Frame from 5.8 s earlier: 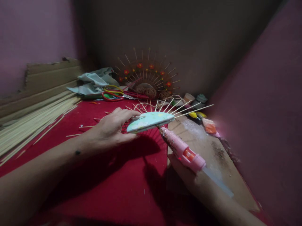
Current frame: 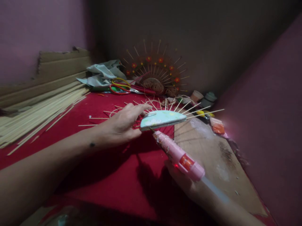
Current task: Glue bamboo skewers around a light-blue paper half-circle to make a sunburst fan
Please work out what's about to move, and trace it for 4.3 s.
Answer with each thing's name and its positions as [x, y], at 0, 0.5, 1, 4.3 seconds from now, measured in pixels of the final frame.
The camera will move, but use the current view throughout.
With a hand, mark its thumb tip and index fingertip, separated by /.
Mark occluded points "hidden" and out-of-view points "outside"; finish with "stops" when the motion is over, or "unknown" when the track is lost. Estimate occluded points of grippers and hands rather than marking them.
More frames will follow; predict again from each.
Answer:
right hand: [166, 162]/[160, 138] [168, 160]/[160, 137] [169, 161]/[160, 138] [165, 164]/[156, 146]

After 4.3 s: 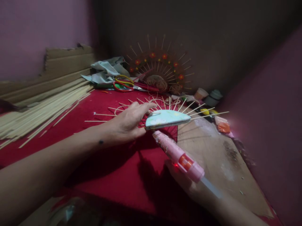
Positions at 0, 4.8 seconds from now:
light-blue paper half-circle fan with skewers: [167, 118] [162, 110]
left hand: [149, 126]/[158, 108] [142, 120]/[151, 99]

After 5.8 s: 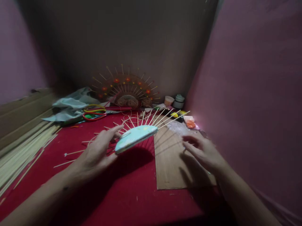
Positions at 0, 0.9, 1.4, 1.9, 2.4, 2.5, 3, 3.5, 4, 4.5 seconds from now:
light-blue paper half-circle fan with skewers: [135, 136] [142, 140] [147, 142] [145, 142] stops
pink hot glue gun: [193, 142] [200, 148] stops
short bamboo stick: hidden [133, 134] [152, 139] hidden hidden hidden hidden hidden hidden hidden
left hand: [119, 149]/[123, 127] [130, 133]/[129, 138] [150, 133]/[147, 138] unknown
right hand: [181, 143]/[180, 141] [160, 133]/[161, 134] [161, 136]/[163, 137] [161, 135]/[165, 137] [163, 137]/[164, 137] [163, 139]/[164, 138] [160, 144]/[162, 139] [161, 143]/[161, 138] [159, 141]/[162, 139] [159, 142]/[161, 140]

